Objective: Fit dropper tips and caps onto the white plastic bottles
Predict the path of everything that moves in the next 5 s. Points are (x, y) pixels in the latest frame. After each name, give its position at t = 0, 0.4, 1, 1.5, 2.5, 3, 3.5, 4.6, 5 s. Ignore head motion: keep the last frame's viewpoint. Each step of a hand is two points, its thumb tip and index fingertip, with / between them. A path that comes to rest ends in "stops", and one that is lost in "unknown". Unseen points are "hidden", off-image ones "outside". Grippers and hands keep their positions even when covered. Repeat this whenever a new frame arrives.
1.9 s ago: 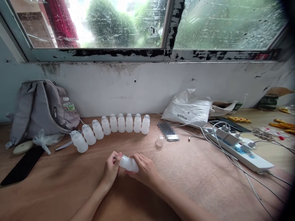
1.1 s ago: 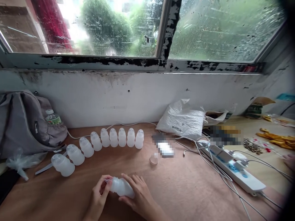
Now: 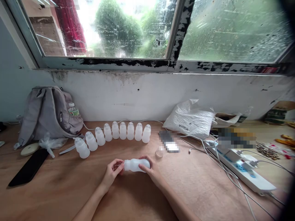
white plastic bottle: (137, 165) (138, 167) (138, 169) (139, 169) (138, 176) (136, 168) (123, 171) (126, 177) (127, 176)
clear dome cap: (159, 153) (159, 153) (159, 153) (159, 153) (159, 153) (159, 153) (159, 153) (145, 160) (141, 165)
screw collar with clear tip: (125, 165) (126, 168) (127, 169) (128, 170) (126, 177) (124, 164) (121, 156) (137, 168) (137, 169)
left hand: (124, 164)/(125, 164) (123, 174)/(125, 170) (126, 171)/(126, 169) (127, 170)/(128, 168) (130, 183)/(129, 174) (129, 173)/(128, 162) (118, 162)/(126, 160) (131, 178)/(129, 168) (130, 176)/(128, 167)
right hand: (140, 164)/(140, 161) (140, 165)/(140, 162) (140, 165)/(140, 162) (141, 166)/(141, 163) (139, 166)/(141, 170) (143, 161)/(138, 164) (143, 163)/(140, 161) (149, 156)/(147, 156) (143, 161)/(142, 164)

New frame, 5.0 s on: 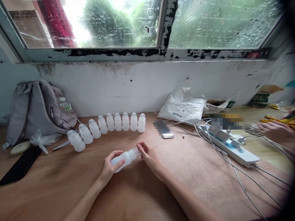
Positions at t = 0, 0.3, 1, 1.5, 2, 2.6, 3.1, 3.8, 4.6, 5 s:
white plastic bottle: (123, 161) (123, 163) (123, 169) (121, 165) (123, 159) (127, 157) (148, 134) (150, 126) stops
white plastic bottle: (77, 142) (77, 142) (77, 142) (77, 142) (77, 142) (77, 142) (77, 142) (77, 142) (75, 141) (123, 158)
clear dome cap: (137, 151) (139, 158) (135, 163) (132, 162) (135, 150) (131, 146) (149, 127) (152, 119) stops
clear dome cap: (72, 134) (72, 134) (72, 134) (72, 134) (72, 134) (72, 134) (72, 134) (72, 134) (72, 135) (134, 153)
screw collar with clear tip: (133, 154) (134, 159) (133, 164) (131, 163) (132, 151) (130, 149) (149, 129) (152, 121) hidden hidden
left hand: (125, 160)/(123, 154) (122, 157)/(122, 155) (113, 160)/(117, 166) (114, 156)/(116, 161) (117, 155)/(118, 151) (129, 167)/(125, 154) (124, 165)/(122, 152) (121, 160)/(124, 155) (85, 142)/(71, 142) (121, 163)/(120, 151)
right hand: (138, 146)/(137, 149) (140, 145)/(137, 157) (135, 155)/(137, 164) (132, 154)/(135, 162) (131, 156)/(131, 150) (125, 167)/(126, 153) (144, 139)/(148, 136) (151, 128)/(157, 124) (136, 149)/(132, 147) (143, 146)/(138, 145)

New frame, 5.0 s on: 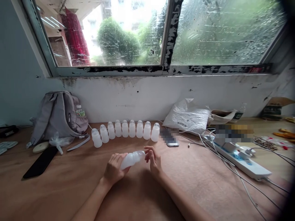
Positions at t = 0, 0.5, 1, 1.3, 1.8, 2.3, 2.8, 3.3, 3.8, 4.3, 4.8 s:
white plastic bottle: (130, 160) (134, 167) (126, 176) (129, 163) (135, 169) (131, 171) (130, 168) (129, 170) (121, 153) (83, 144) (90, 145)
clear dome cap: (141, 155) (145, 162) (150, 147) stops
white screw ring: (137, 157) (141, 164) (136, 166) (132, 151) (141, 160) (138, 157) (136, 156) (137, 160) (140, 151) (140, 158) (140, 159)
clear dropper tip: hidden hidden (140, 162) (134, 145) (143, 157) (141, 152) (139, 152) (141, 156) (143, 149) (142, 155) (142, 156)
left hand: (128, 165)/(128, 154) (136, 176)/(136, 167) (127, 169)/(132, 182) (129, 162)/(132, 165) (138, 175)/(136, 171) (130, 165)/(137, 176) (129, 163)/(134, 173) (129, 162)/(134, 175) (121, 153)/(125, 153) (88, 143)/(83, 144) (94, 145)/(81, 141)
right hand: (149, 150)/(144, 149) (145, 153)/(146, 163) (151, 146)/(152, 144) (150, 146)/(149, 142) (138, 157)/(144, 164) (139, 157)/(139, 155) (146, 146)/(144, 151) (142, 151)/(143, 155) (146, 149)/(144, 148) (142, 154)/(140, 155) (140, 156)/(141, 153)

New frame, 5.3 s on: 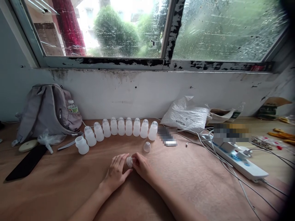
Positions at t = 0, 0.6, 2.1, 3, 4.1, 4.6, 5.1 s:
white plastic bottle: (90, 137) (90, 137) (90, 137) (110, 142) (139, 158) (158, 142) (150, 144)
clear dome cap: (88, 130) (88, 130) (88, 130) (95, 139) (125, 160) (139, 153) hidden
white screw ring: (129, 162) (126, 161) (104, 148) stops
clear dropper tip: (132, 161) (130, 160) (126, 147) stops
white screw ring: hidden hidden hidden (99, 140) (131, 160) (151, 137) (143, 139)
clear dropper tip: hidden hidden hidden hidden hidden (148, 134) (140, 137)
left hand: (129, 168)/(130, 156) (124, 164)/(127, 156) (105, 150)/(105, 143) (103, 136)/(97, 134) (125, 156)/(124, 163) (141, 154)/(138, 150) (147, 149)/(141, 140)
right hand: (135, 160)/(133, 160) (134, 163)/(131, 160) (147, 149)/(145, 145) (143, 148)/(137, 151) (145, 148)/(145, 152) (167, 140)/(161, 143) (156, 143)/(150, 144)

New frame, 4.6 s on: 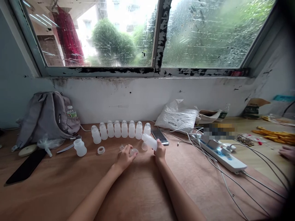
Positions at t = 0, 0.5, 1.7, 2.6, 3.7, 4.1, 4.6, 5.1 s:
white plastic bottle: (151, 142) (143, 144) (117, 174) (122, 173) (89, 138) (89, 141) stops
clear dome cap: (133, 152) hidden (139, 146) stops
white screw ring: (145, 138) (137, 140) (122, 156) (129, 158) (129, 159) (128, 163) (127, 163) (124, 163)
clear dropper tip: (142, 135) (134, 138) (124, 150) (133, 153) (132, 157) (130, 159) (130, 161) (127, 160)
left hand: (135, 153)/(132, 150) (140, 148)/(135, 141) (122, 169)/(128, 168) (125, 158)/(130, 167) (92, 137)/(88, 132) (92, 138)/(87, 132) (130, 168)/(128, 156) (127, 166)/(127, 160)
right hand: (159, 140)/(154, 143) (148, 142)/(143, 144) (129, 155)/(131, 150) (134, 151)/(133, 151) (132, 154)/(130, 153) (129, 156)/(128, 157) (128, 160)/(128, 159) (129, 162)/(126, 159)

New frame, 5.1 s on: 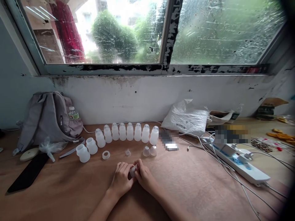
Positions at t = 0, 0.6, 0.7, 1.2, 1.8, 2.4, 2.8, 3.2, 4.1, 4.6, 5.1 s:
white plastic bottle: (100, 138) (100, 138) (100, 138) (100, 138) (100, 138) (100, 138) (100, 138) (100, 138) (101, 137) (123, 163) (136, 169)
white screw ring: (132, 172) (130, 170) (130, 169) (130, 167) (131, 171) (115, 153) (115, 153) (111, 154) (108, 153) stops
clear dropper tip: (135, 169) (132, 169) (132, 168) (133, 166) (134, 169) (135, 153) (133, 152) stops
left hand: (135, 176)/(135, 168) (133, 177)/(133, 168) (133, 176)/(132, 167) (131, 174)/(132, 163) (130, 176)/(133, 166) (115, 155)/(113, 150) (117, 158)/(117, 149) (114, 157)/(111, 151) (102, 131)/(98, 129) (126, 161)/(124, 152) (138, 172)/(137, 164)
right hand: (137, 170)/(134, 167) (135, 167)/(136, 166) (134, 165)/(137, 164) (133, 165)/(133, 164) (136, 171)/(136, 169) (135, 155)/(133, 151) (136, 153)/(133, 150) (134, 153)/(132, 151) (138, 156)/(136, 150) (141, 156)/(138, 156) (138, 160)/(139, 159)

